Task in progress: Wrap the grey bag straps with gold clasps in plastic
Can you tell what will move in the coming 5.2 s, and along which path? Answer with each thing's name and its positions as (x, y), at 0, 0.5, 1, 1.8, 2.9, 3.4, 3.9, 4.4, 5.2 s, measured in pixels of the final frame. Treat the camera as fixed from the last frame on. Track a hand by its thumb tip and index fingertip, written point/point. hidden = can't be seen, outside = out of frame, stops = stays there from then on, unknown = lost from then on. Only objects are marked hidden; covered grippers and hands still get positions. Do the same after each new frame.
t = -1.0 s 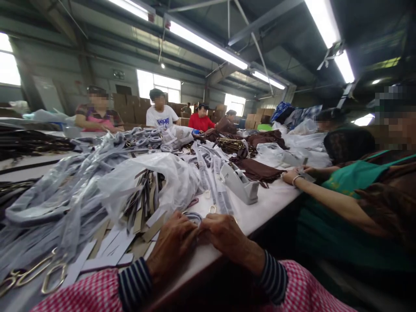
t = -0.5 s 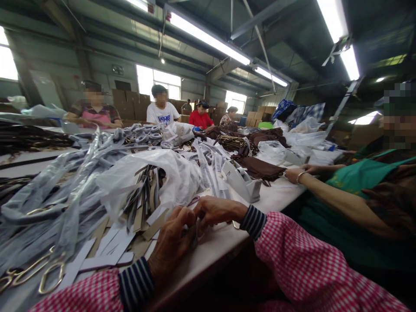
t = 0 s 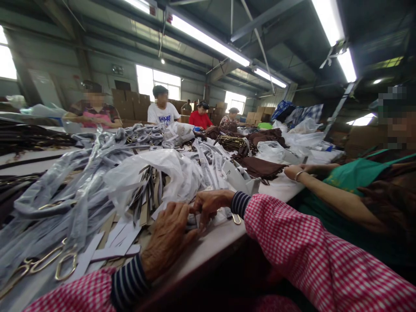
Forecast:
grey bag strap with gold clasps: (192, 222) (192, 225) (194, 226) (194, 217) (199, 216) (197, 219) (190, 211) (197, 217) (199, 217)
left hand: (198, 225)/(194, 218) (199, 232)/(196, 229) (198, 234)/(201, 228) (200, 231)/(201, 229) (202, 233)/(204, 231) (202, 231)/(204, 227) (199, 232)/(199, 224) (202, 232)/(201, 230) (198, 229)/(198, 230)
right hand: (199, 234)/(206, 218) (200, 226)/(202, 220) (202, 221)/(204, 224) (207, 228)/(196, 230) (261, 174)/(261, 178) (202, 226)/(199, 225) (198, 224)/(199, 225) (205, 225)/(204, 228) (212, 240)/(203, 228)

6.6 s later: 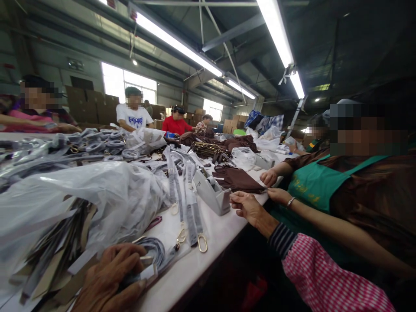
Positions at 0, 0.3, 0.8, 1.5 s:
piece of clear tape: (228, 199) (226, 215) (145, 275) hidden
right hand: (229, 196)/(233, 198) (220, 216)/(227, 219) (151, 273)/(151, 284) (146, 281)/(157, 289)

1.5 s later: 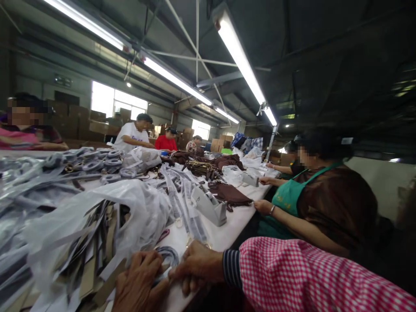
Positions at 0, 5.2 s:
grey bag strap with gold clasps: (183, 211) (225, 253)
left hand: (164, 272)/(166, 273) (213, 221)/(215, 223)

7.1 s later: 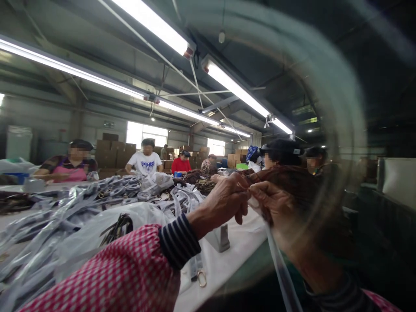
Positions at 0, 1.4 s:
grey bag strap with gold clasps: (273, 243) (260, 282)
left hand: (252, 198)/(252, 196) (226, 219)/(224, 217)
right hand: (250, 187)/(254, 196) (226, 226)/(226, 234)

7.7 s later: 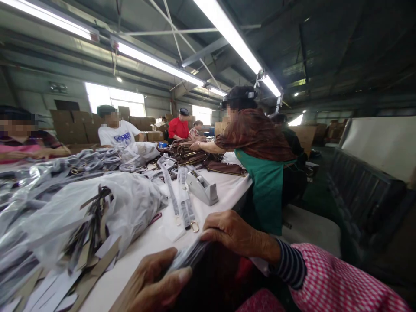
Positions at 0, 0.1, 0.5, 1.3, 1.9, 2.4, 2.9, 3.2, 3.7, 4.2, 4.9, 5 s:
grey bag strap with gold clasps: (190, 257) (181, 256) (158, 229) (156, 221) (176, 240) (159, 240) (140, 227) (131, 229) (132, 235) (132, 240) (147, 237) (150, 239)
right hand: (199, 237)/(206, 245) (195, 230)/(203, 242) (179, 204)/(181, 224) (177, 202)/(179, 209) (188, 235)/(195, 240) (171, 232)/(178, 221) (163, 222)/(160, 210) (160, 242)/(152, 210) (158, 229)/(151, 213) (142, 240)/(138, 238) (143, 261)/(147, 262) (144, 262)/(151, 259)

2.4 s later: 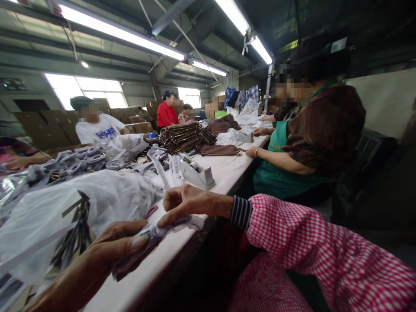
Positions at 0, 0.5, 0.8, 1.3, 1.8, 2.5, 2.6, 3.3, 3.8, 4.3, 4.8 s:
grey bag strap with gold clasps: (148, 240) (121, 230) (110, 235) (114, 241) (118, 244) (140, 235) (144, 236) (168, 226) (154, 232) stops
left hand: (145, 243)/(151, 239) (115, 213)/(121, 224) (103, 216)/(110, 228) (98, 228)/(110, 231) (105, 235)/(118, 229) unknown
right hand: (159, 230)/(169, 215) (149, 221)/(144, 207) (150, 241)/(134, 209) (145, 228)/(136, 211) (128, 244)/(128, 238) (137, 261)/(145, 259) (139, 262)/(148, 255) (168, 235)/(164, 223) (162, 242)/(156, 239) (166, 241)/(154, 236) (161, 244)/(153, 240)

